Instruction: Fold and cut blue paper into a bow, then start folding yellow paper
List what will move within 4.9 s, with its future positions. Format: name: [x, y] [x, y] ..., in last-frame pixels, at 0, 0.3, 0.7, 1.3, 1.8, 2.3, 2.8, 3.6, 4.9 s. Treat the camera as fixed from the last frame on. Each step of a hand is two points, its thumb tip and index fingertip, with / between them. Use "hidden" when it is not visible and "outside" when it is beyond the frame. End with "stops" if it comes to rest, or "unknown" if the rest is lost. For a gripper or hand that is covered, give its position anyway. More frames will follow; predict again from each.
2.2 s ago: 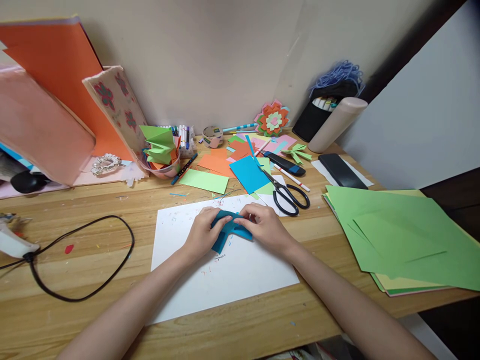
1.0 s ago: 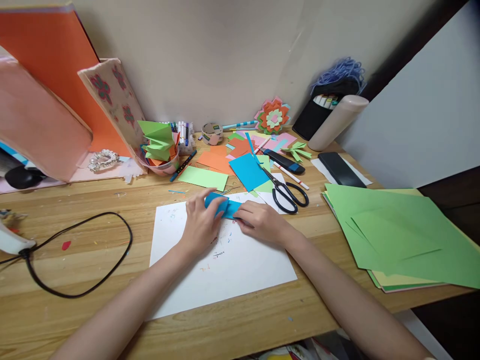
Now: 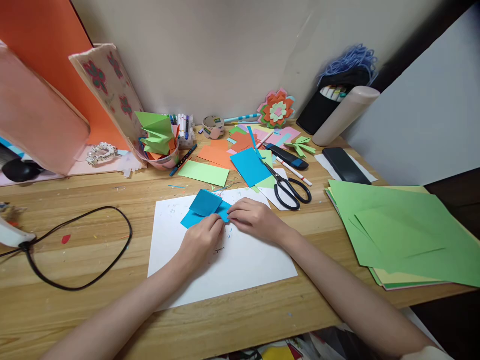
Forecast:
folded blue paper bow: [206, 209] [205, 205] [206, 205] [207, 205] [208, 204] [208, 204] [209, 203] [209, 206] [216, 203]
left hand: [220, 227]/[223, 227] [225, 221]/[219, 227] [223, 217]/[218, 225] [223, 221]/[221, 226] [223, 221]/[221, 225] [221, 218]/[218, 226] [222, 221]/[219, 227] [222, 222]/[220, 229] [219, 220]/[213, 216]
right hand: [233, 221]/[228, 222] [230, 216]/[228, 218] [232, 210]/[233, 211] [232, 212]/[234, 212] [234, 213]/[234, 215] [233, 211]/[234, 213] [235, 215]/[235, 216] [233, 215]/[234, 216] [237, 214]/[242, 214]

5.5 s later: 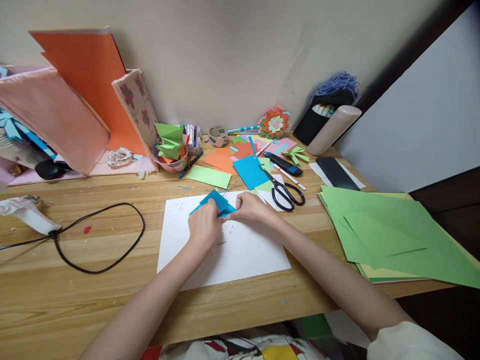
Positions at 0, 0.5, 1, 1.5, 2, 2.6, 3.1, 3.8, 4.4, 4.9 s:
folded blue paper bow: [217, 201] [217, 203] [215, 204] [216, 205] [218, 206] [223, 213] [228, 204] [222, 204] stops
left hand: [222, 217]/[216, 212] [221, 218]/[215, 213] [220, 211]/[203, 184] [219, 212]/[211, 199] [212, 209]/[218, 196] [214, 202]/[224, 206] [219, 204]/[214, 219] [217, 218]/[221, 219] [224, 219]/[226, 222] [223, 220]/[226, 224]
right hand: [229, 217]/[240, 209] [240, 215]/[241, 207] [230, 218]/[228, 211] [232, 204]/[227, 201] [235, 206]/[226, 209] [223, 217]/[225, 210] [225, 209]/[223, 201] [224, 219]/[217, 222] [224, 215]/[220, 220] [222, 218]/[221, 221]

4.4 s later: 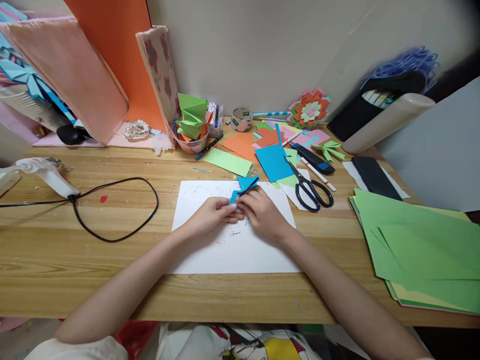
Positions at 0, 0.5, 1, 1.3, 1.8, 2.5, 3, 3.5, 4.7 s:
right hand: [242, 204]/[236, 208] [239, 207]/[237, 210] [239, 208]/[239, 209] [239, 200]/[244, 200] [241, 195]/[243, 199] [239, 200]/[241, 207] [237, 202]/[241, 208] [241, 202]/[242, 208] [241, 202]/[243, 200]

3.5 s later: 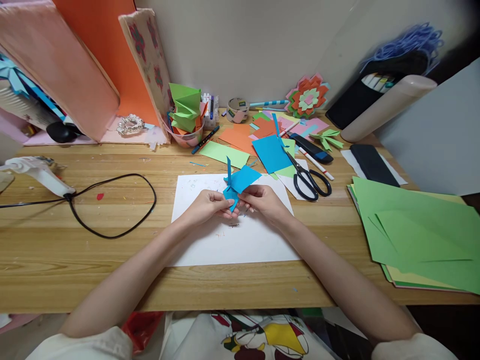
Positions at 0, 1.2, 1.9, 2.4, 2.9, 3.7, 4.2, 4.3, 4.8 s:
folded blue paper bow: [238, 183] [239, 181] [240, 183] [246, 180] [236, 186] [232, 186] [231, 185] stops
left hand: [241, 201]/[235, 210] [243, 199]/[237, 210] [242, 210]/[238, 212] [238, 195]/[234, 205] [226, 204]/[220, 207] [222, 210]/[224, 205] [220, 211]/[224, 203] [220, 212]/[224, 203] [226, 213]/[221, 204]
right hand: [238, 194]/[239, 200] [238, 195]/[240, 192] [242, 200]/[242, 196] [239, 192]/[244, 192] [235, 203]/[237, 201] [231, 201]/[227, 201] stops

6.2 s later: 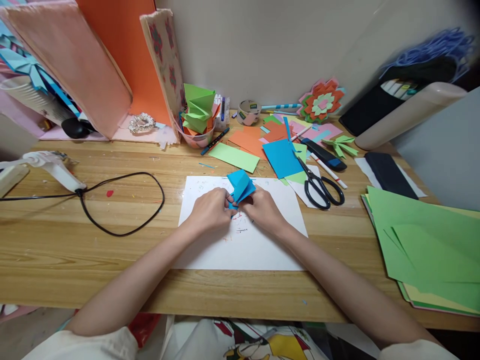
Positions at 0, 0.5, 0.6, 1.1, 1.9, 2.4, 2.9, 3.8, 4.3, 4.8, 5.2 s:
folded blue paper bow: [240, 187] [243, 188] [242, 188] [241, 187] [238, 190] [241, 186] [241, 179] [230, 198] [231, 190] [236, 186] [237, 187]
left hand: [235, 210]/[231, 204] [234, 207]/[231, 204] [234, 206]/[231, 204] [234, 204]/[229, 203] [233, 219]/[229, 203] [246, 204]/[239, 177] [234, 183]/[239, 183] [236, 224]/[247, 224] [237, 216]/[239, 205] [236, 202]/[241, 199] [243, 203]/[239, 204]
right hand: [241, 202]/[238, 203] [243, 204]/[240, 202] [244, 204]/[241, 203] [245, 201]/[252, 203] [243, 201]/[247, 202] [252, 195]/[244, 194] [255, 176]/[255, 175] [249, 207]/[248, 203] [252, 201]/[249, 199] [253, 199]/[251, 198] [254, 199]/[253, 201]

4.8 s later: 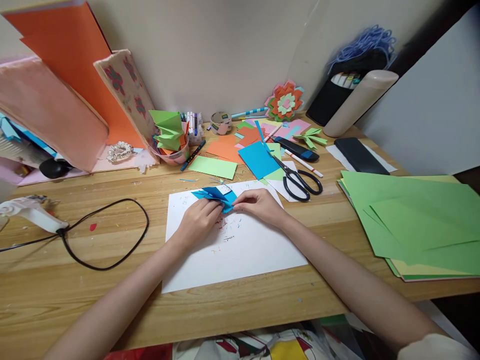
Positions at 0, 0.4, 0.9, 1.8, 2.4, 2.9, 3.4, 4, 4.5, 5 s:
folded blue paper bow: [217, 197] [217, 198] [216, 194] [214, 191] [214, 192] [213, 191] [214, 189] [215, 193] [202, 197] [213, 189]
left hand: [219, 213]/[224, 209] [226, 212]/[224, 213] [222, 203]/[223, 209] [219, 203]/[216, 210] [220, 203]/[216, 210] [219, 203]/[214, 205] [216, 205]/[218, 204] [213, 206]/[215, 206] [208, 216]/[210, 221] [220, 198]/[220, 210]
right hand: [234, 207]/[233, 206] [235, 206]/[235, 208] [236, 204]/[236, 205] [235, 202]/[237, 203] [238, 202]/[240, 202] [227, 208]/[236, 193] [234, 209]/[235, 200] [235, 198]/[232, 195] [221, 197]/[227, 197] [228, 208]/[230, 198]

